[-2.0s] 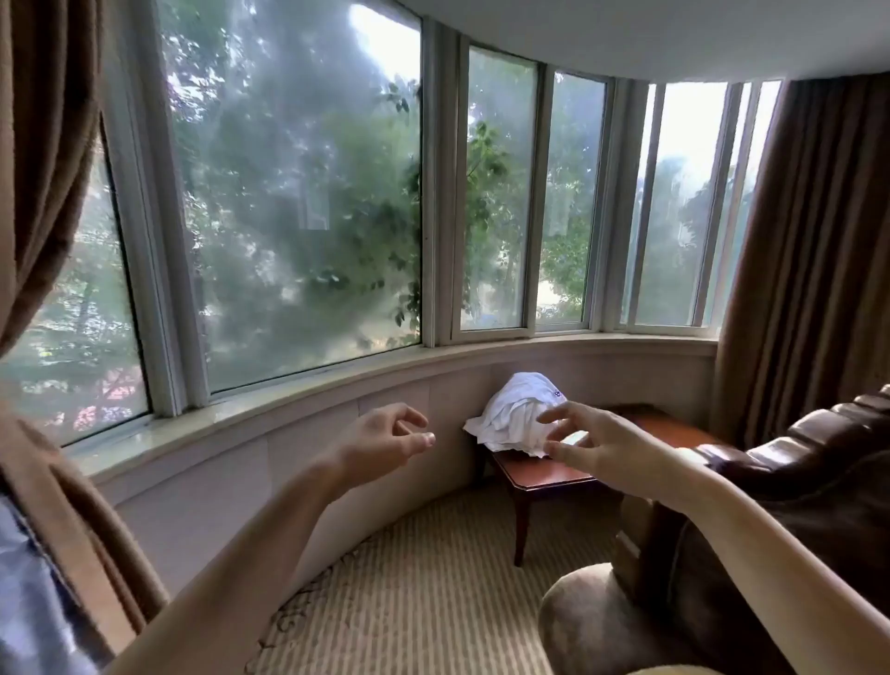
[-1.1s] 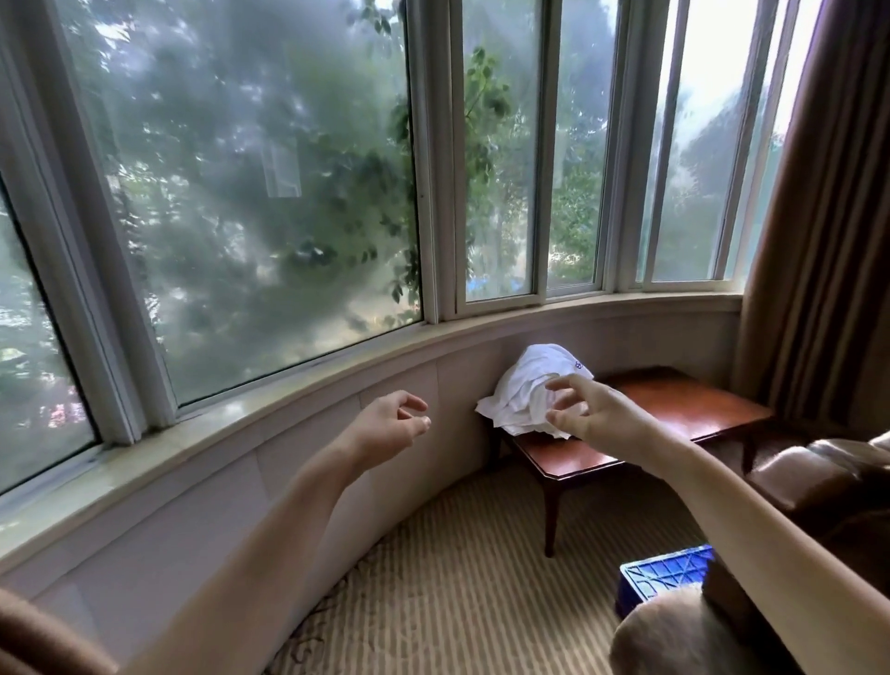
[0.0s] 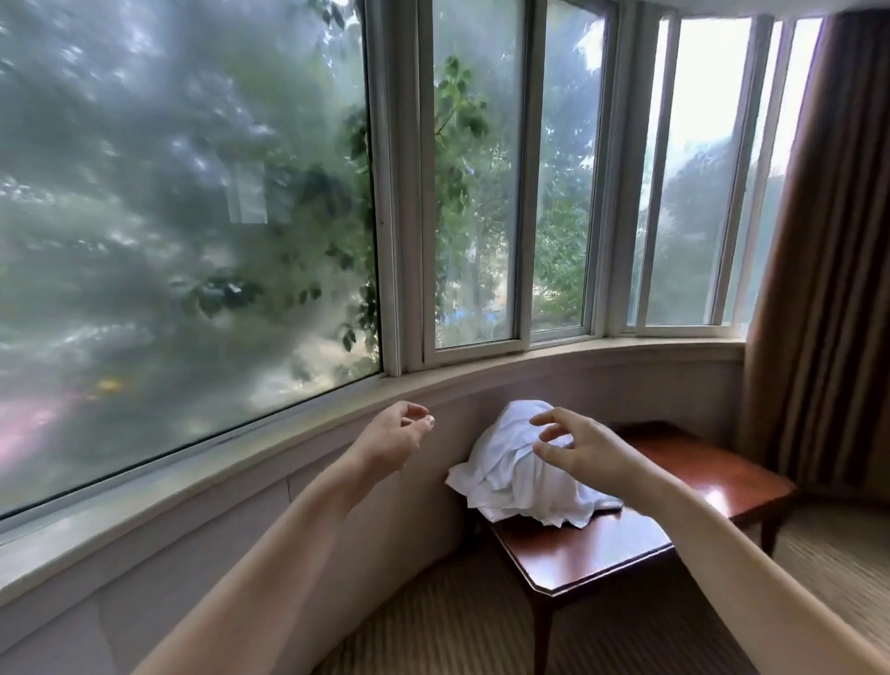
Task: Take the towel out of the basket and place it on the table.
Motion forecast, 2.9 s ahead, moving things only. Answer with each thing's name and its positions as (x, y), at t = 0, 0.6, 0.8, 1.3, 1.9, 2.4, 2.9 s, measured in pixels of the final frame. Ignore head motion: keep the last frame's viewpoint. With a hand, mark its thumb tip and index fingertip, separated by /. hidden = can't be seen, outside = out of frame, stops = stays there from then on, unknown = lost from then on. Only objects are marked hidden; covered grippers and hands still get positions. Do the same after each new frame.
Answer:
left hand: (429, 412)/(431, 414) (444, 361)/(448, 362) (466, 376)/(468, 377) (549, 344)/(550, 345) (594, 313)/(595, 314) (620, 287)/(620, 288) (593, 310)/(594, 311)
right hand: (534, 445)/(525, 425) (525, 394)/(524, 382) (544, 400)/(542, 390) (618, 373)/(617, 363) (658, 338)/(658, 329) (654, 309)/(658, 300) (635, 320)/(638, 311)

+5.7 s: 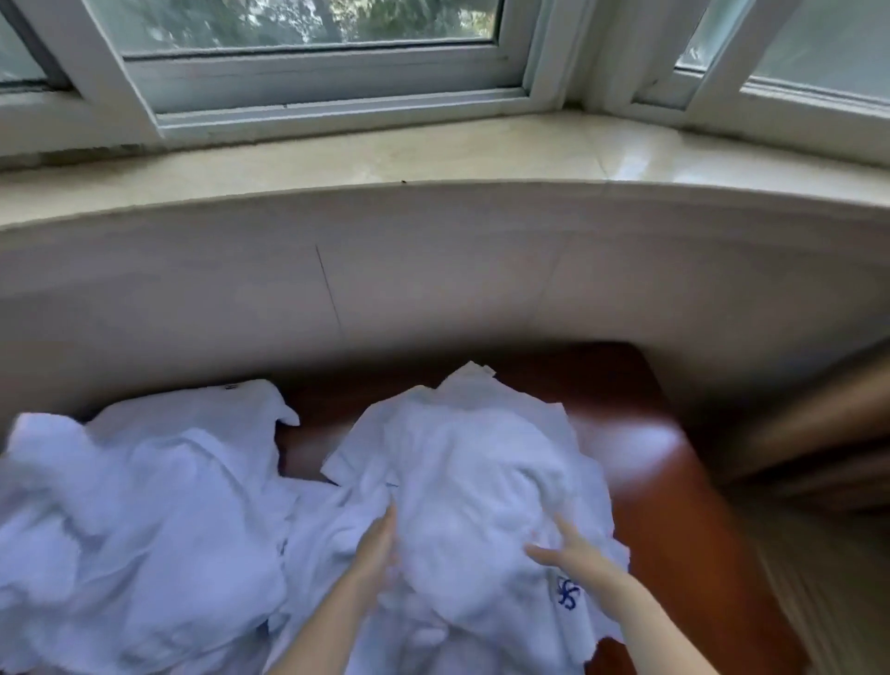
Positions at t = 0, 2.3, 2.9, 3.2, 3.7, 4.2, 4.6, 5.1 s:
bundle of white towels with purple emblem: (473, 522) (402, 506) stops
large bundle of white towels: (146, 522) (493, 485) (513, 531) (576, 479) stops
crumpled white towel with red flower: hidden (172, 601) (172, 601) (172, 601) (187, 602) (228, 617) (473, 473) (450, 444)
left hand: (395, 503)/(410, 520) (425, 514)/(428, 516) (191, 674)/(182, 660) (96, 650)/(50, 604) (167, 636)/(167, 629) (180, 658)/(187, 637) (433, 574)/(399, 503) outside/(181, 671)
right hand: (522, 546)/(549, 506) (554, 497)/(560, 446) (468, 512)/(478, 447) (291, 557)/(301, 488) (233, 595)/(251, 579) (224, 631)/(254, 622) (526, 512)/(555, 429) (430, 528)/(407, 446)

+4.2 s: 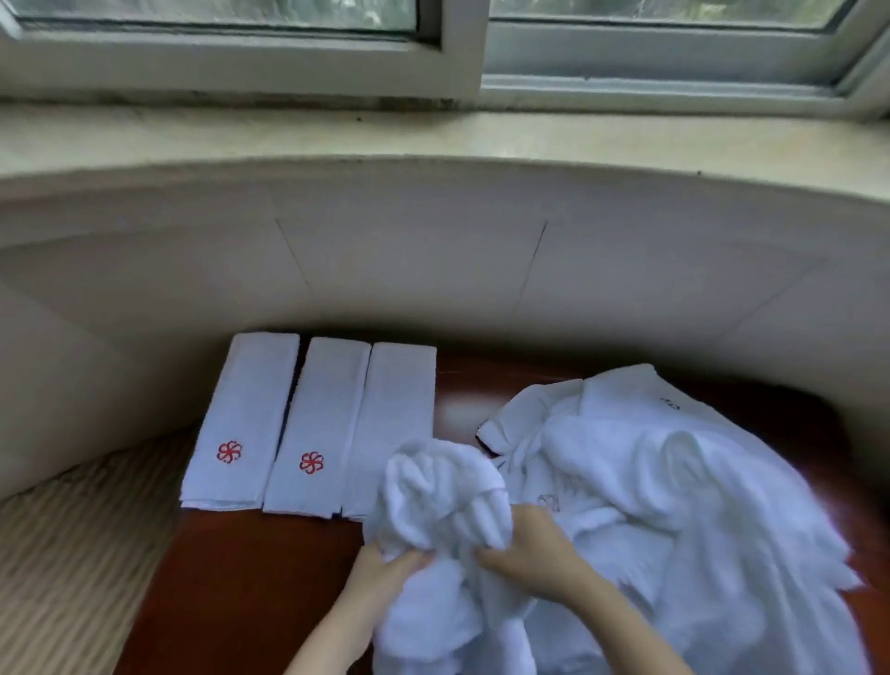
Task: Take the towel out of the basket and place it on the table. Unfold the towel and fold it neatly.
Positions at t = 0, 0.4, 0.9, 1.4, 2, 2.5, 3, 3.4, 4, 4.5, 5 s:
white towel with purple flower: hidden hidden hidden hidden hidden hidden hidden (592, 461) (592, 461) (630, 443) (460, 490)
crumpled white towel with red flower: (445, 536) (668, 478) (761, 408) stops
folded white towel with red flower: (243, 418) (243, 418) (243, 418) (243, 418) (244, 418) (234, 411) (244, 371) stops
left hand: (436, 557)/(427, 541) (686, 572)/(638, 491) (410, 571)/(417, 567) (296, 489)/(292, 457) (267, 459)/(256, 436) (266, 458)/(260, 444) (335, 522)/(326, 504) (379, 645)/(382, 613) (514, 542)/(514, 506) (554, 480)/(544, 500) (373, 540)/(370, 533)
right hand: (479, 549)/(501, 551) (787, 545)/(835, 470) (671, 525)/(662, 439) (408, 484)/(431, 452) (373, 461)/(400, 421) (375, 459)/(391, 432) (400, 540)/(412, 504) outside/(570, 636) (703, 590)/(730, 562) (734, 526)/(741, 510) outside

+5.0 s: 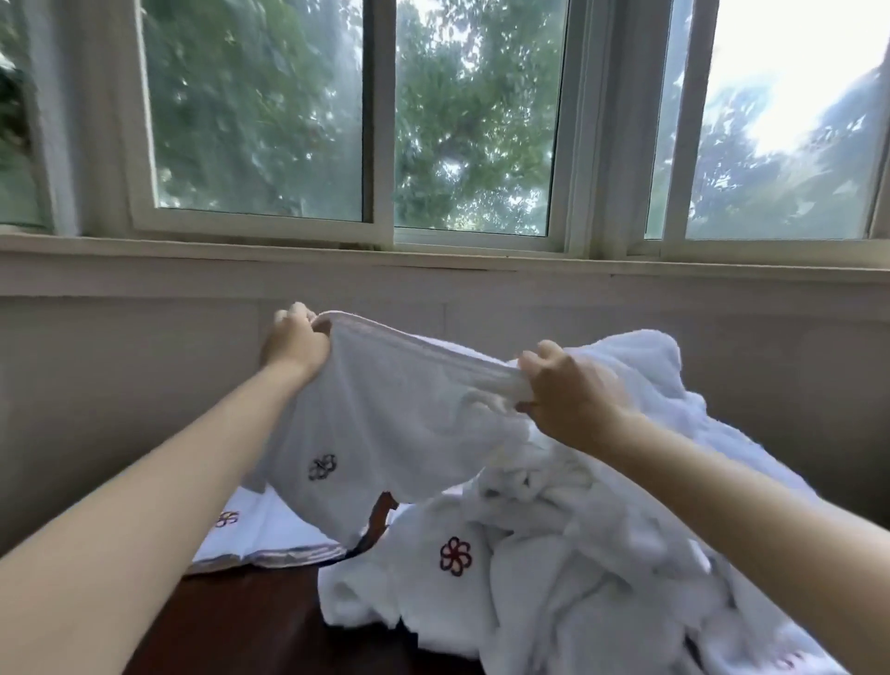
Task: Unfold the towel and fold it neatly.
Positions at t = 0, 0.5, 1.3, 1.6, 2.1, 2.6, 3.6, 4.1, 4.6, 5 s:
white towel with purple flower: (389, 411) (242, 595) outside outside outside outside outside outside outside (305, 485)
left hand: (319, 321)/(316, 327) (36, 469)/(52, 474) (405, 606)/(404, 548) (481, 573)/(461, 523) (386, 575)/(387, 533) outside/(87, 627) outside/(135, 611) (195, 619)/(248, 561) (191, 573)/(184, 599) (97, 327)/(70, 341)
right hand: (517, 394)/(526, 370) outside (509, 594)/(536, 506) (508, 567)/(541, 487) (501, 543)/(523, 505) (383, 653)/(369, 617) (342, 651)/(347, 621) outside/(425, 661) outside (490, 390)/(491, 381)

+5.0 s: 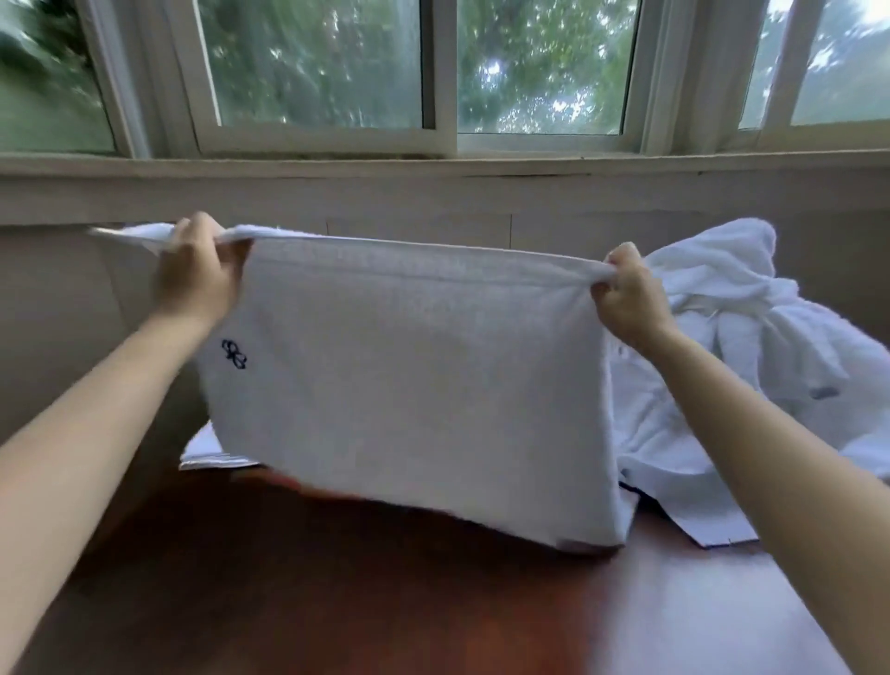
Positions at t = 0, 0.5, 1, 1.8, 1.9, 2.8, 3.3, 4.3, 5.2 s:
white towel with purple flower: (424, 376) (434, 545) (417, 594) (387, 571) (381, 579) (400, 589) (413, 576) (439, 566) (525, 589)
left hand: (240, 226)/(214, 242) (189, 609)/(183, 612) (257, 575)/(225, 620) (254, 497)/(257, 494) (245, 490)/(243, 492) (221, 565)/(250, 540) (557, 475)/(552, 482) (617, 598)/(646, 558) (545, 534)/(531, 491)
right hand: (606, 281)/(604, 273) (619, 567)/(623, 570) (575, 549)/(577, 567) (487, 470)/(476, 457) (496, 450)/(489, 446) (548, 537)/(534, 524) (623, 511)/(620, 476) (657, 468)/(659, 482) (675, 490)/(672, 465)

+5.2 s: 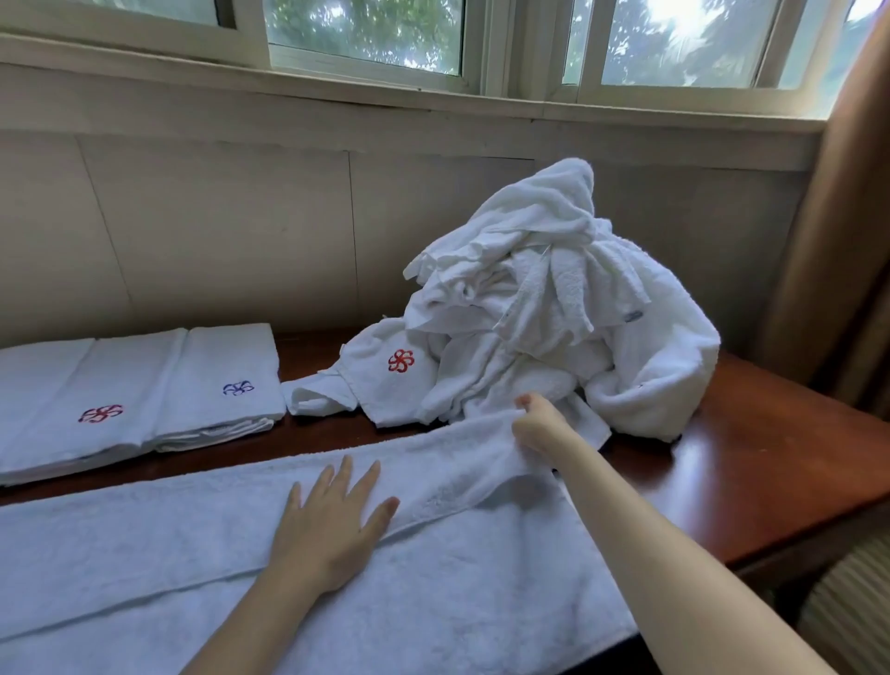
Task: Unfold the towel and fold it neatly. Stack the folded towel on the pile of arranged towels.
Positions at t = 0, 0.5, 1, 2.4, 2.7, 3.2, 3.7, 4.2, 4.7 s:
white towel with purple flower: (375, 564) (316, 575) (189, 609) (114, 557) (170, 532) (241, 525) (268, 562) (266, 558) (264, 555)
left hand: (392, 498)/(378, 454) (280, 475)/(265, 450) outside outside outside (180, 488)/(186, 481) (202, 506)/(215, 497) (198, 503)/(227, 489) (198, 489)/(216, 489)
right hand: (520, 425)/(518, 402) (384, 475)/(399, 448) (358, 467)/(365, 440) (200, 458)/(194, 477) (197, 460)/(230, 460) (365, 473)/(365, 462) (547, 472)/(545, 485) (518, 470)/(518, 445) (313, 502)/(318, 481)

